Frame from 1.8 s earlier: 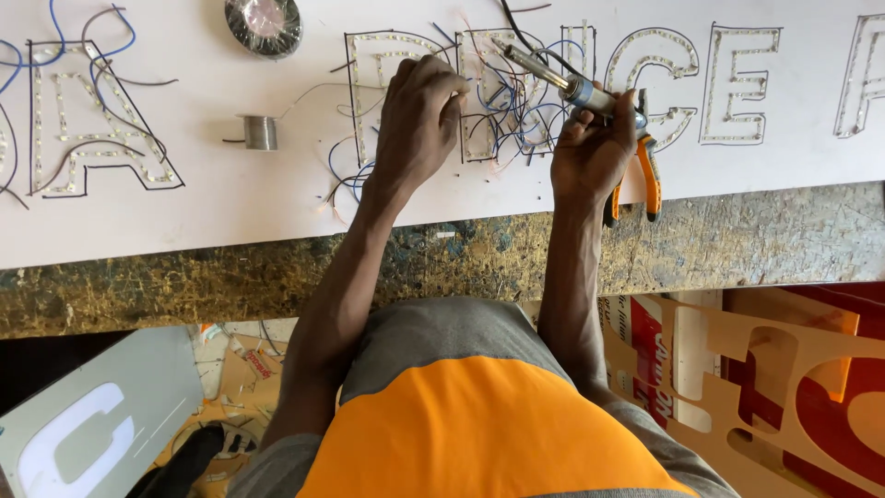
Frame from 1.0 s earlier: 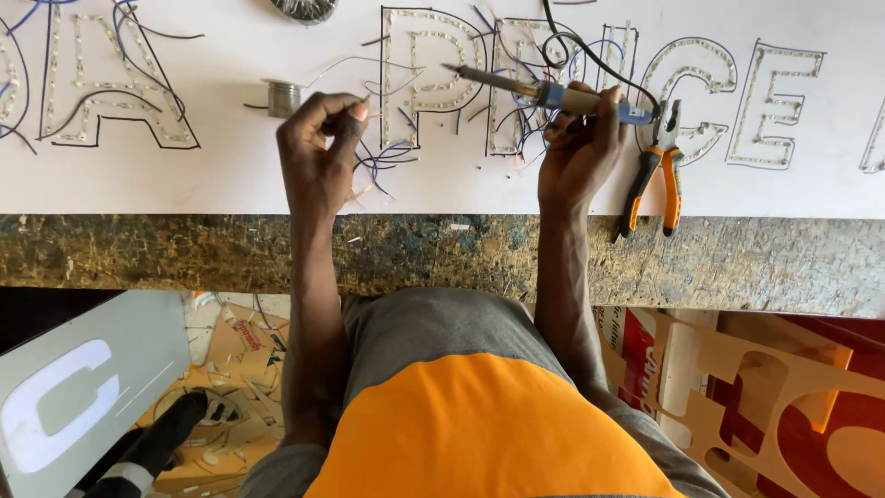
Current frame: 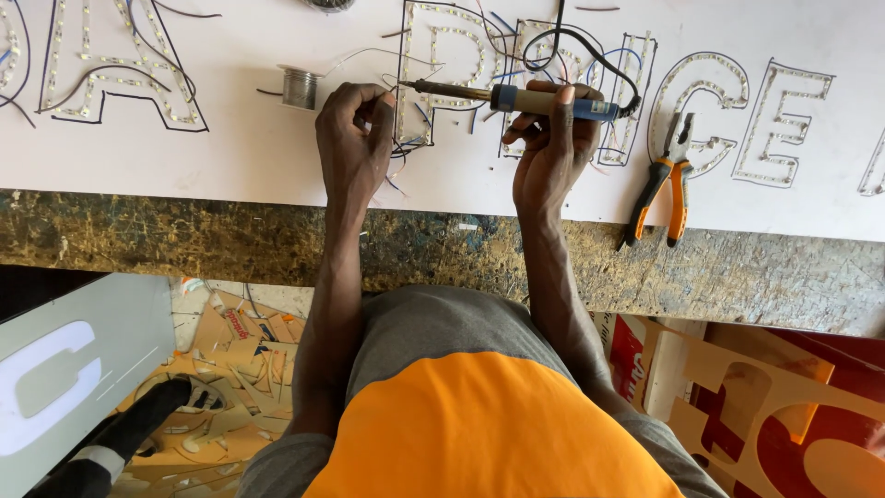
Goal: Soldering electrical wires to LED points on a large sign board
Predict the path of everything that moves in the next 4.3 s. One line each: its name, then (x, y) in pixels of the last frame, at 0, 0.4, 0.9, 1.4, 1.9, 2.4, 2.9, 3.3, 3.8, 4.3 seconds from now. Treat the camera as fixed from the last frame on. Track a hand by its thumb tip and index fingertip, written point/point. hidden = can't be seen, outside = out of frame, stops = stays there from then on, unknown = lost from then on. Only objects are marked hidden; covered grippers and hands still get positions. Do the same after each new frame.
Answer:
blue-handled soldering iron: (503, 97) (502, 96) (504, 94) (527, 97) (581, 114) (612, 117) (628, 118) (582, 109) (517, 104) (502, 101)
short dark wire: (390, 94) (391, 92) (392, 92) (399, 109) (390, 153) hidden hidden hidden hidden hidden
short dark wire: hidden hidden hidden hidden hidden hidden (512, 131) (394, 94) (389, 95) (392, 89)
left hand: (386, 99)/(390, 107) (389, 97)/(391, 107) (388, 96)/(391, 102) (391, 113)/(395, 119) (416, 142)/(415, 135) (483, 130)/(513, 124) (513, 132)/(512, 134) (385, 104)/(390, 104) (383, 101)/(385, 110) (385, 96)/(387, 102)
right hand: (568, 96)/(555, 97) (567, 94)/(554, 96) (563, 95)/(557, 92) (593, 99)/(585, 100) (644, 121)/(628, 123) (666, 127)/(647, 124) (677, 132)/(657, 129) (645, 113)/(627, 113) (584, 103)/(573, 103) (568, 98)/(557, 97)

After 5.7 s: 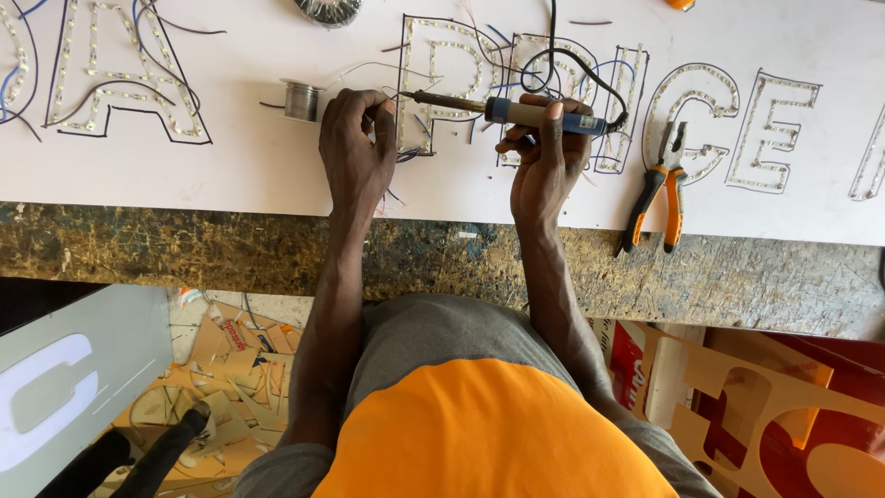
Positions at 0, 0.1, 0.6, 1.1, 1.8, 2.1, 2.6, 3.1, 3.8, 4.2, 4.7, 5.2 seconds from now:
blue-handled soldering iron: (498, 111) (498, 111) (501, 109) (536, 111) (618, 132) (626, 140) (626, 137) (558, 127) (500, 115) stops
short dark wire: (391, 100) (391, 100) (392, 98) (399, 128) hidden hidden hidden hidden hidden hidden hidden hidden
short blue wire: hidden hidden hidden hidden hidden hidden (546, 106) (353, 76) (362, 71) stops
left hand: (388, 107)/(387, 111) (387, 106)/(387, 108) (389, 105)/(386, 109) (397, 131)/(398, 134) (495, 147)/(507, 140) (539, 125)/(541, 109) (525, 121)/(528, 122) (382, 116)/(379, 109) (387, 97)/(385, 99) stops
right hand: (557, 108)/(547, 111) (555, 108)/(547, 111) (561, 108)/(553, 113) (606, 115)/(593, 111) (664, 146)/(650, 143) (673, 154)/(652, 151) (671, 153)/(654, 150) (620, 130)/(601, 130) (560, 117)/(550, 121) (555, 114)/(548, 117) stops

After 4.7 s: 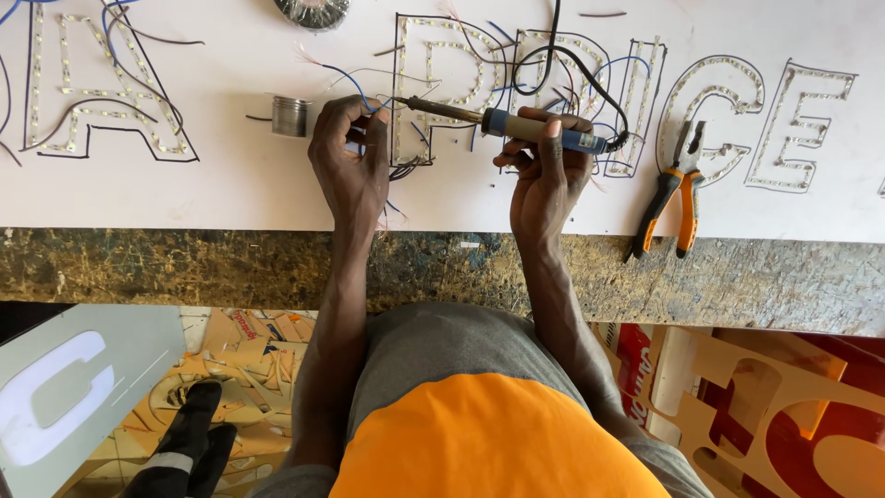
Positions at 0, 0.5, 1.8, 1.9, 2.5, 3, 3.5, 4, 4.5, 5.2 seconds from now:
blue-handled soldering iron: (495, 122) (496, 122) (729, 94) (719, 92) (690, 54) (589, 75) (485, 93) (490, 76) (353, 129) (354, 270)
orange utility knife: outside outside outside outside (477, 52) (355, 129) (335, 215) (382, 229) (222, 264) (283, 394)
left hand: (378, 108)/(378, 110) (380, 111)/(380, 113) (640, 6)/outside outside (472, 29)/(489, 39) (402, 115)/(391, 64) (360, 228)/(373, 184) (415, 264)/(415, 226) (271, 284)/(271, 237) (325, 422)/(334, 378)
right hand: (559, 125)/(552, 124) (560, 125)/(554, 123) (736, 159)/(727, 143) (732, 159)/(712, 119) (719, 121)/(697, 89) (639, 127)/(620, 126) (554, 120)/(534, 125) (552, 104)/(540, 110) (436, 135)/(414, 144) (427, 250)/(414, 259)

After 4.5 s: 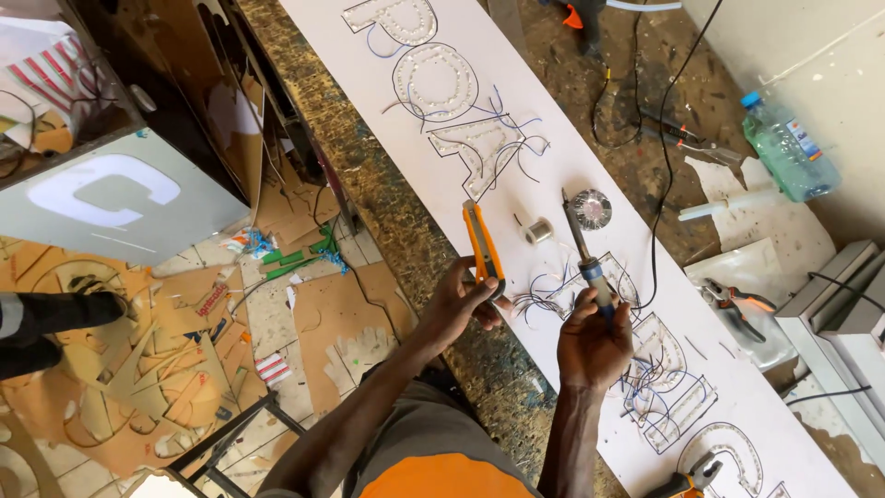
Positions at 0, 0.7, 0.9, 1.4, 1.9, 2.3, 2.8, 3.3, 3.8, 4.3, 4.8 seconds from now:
blue-handled soldering iron: (590, 268) (517, 320) (439, 353) (350, 410) (347, 414) (497, 363) (724, 355) (718, 374) (689, 395) (726, 331) (672, 285)
orange utility knife: (483, 249) (393, 333) (326, 380) outside outside outside outside hidden hidden hidden hidden
spool of silver solder wire: (538, 231) (538, 231) (538, 231) (538, 231) (538, 231) (538, 231) (538, 231) (542, 252) (554, 249) (568, 245) (583, 241)
left hand: (497, 279)/(487, 266) (414, 376)/(420, 366) (356, 424)/(363, 406) outside outside (358, 419)/(364, 412) (542, 366)/(544, 356) (576, 282)/(586, 273) (576, 269)/(598, 277) (584, 279)/(592, 284) (635, 292)/(633, 290)
right hand: (624, 306)/(614, 299) (568, 349)/(555, 347) (493, 365)/(480, 357) (387, 387)/(375, 382) (387, 393)/(373, 393) (553, 375)/(531, 365) (778, 408)/(766, 379) (748, 429)/(742, 406) (713, 450)/(710, 426) (695, 367)/(696, 361) (625, 292)/(621, 287)

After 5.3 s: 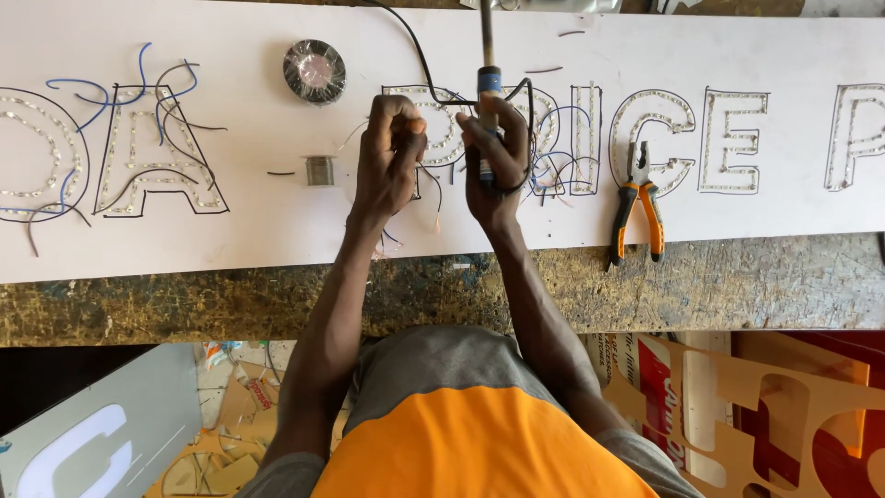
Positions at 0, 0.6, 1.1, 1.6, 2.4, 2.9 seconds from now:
blue-handled soldering iron: (489, 80) (512, 101) (547, 120) (562, 128) (559, 140) (561, 153)
spool of silver solder wire: (319, 170) (319, 170) (334, 173) (337, 170) hidden hidden
left hand: (419, 119)/(415, 117) (427, 110)/(424, 120) (415, 163)/(403, 155) (395, 158)/(397, 162) (410, 142)/(398, 142) (414, 122)/(422, 113)
right hand: (468, 127)/(458, 112) (502, 153)/(500, 152) (567, 173)/(570, 163) (591, 178)/(592, 169) (593, 180)/(594, 167) (606, 180)/(602, 171)

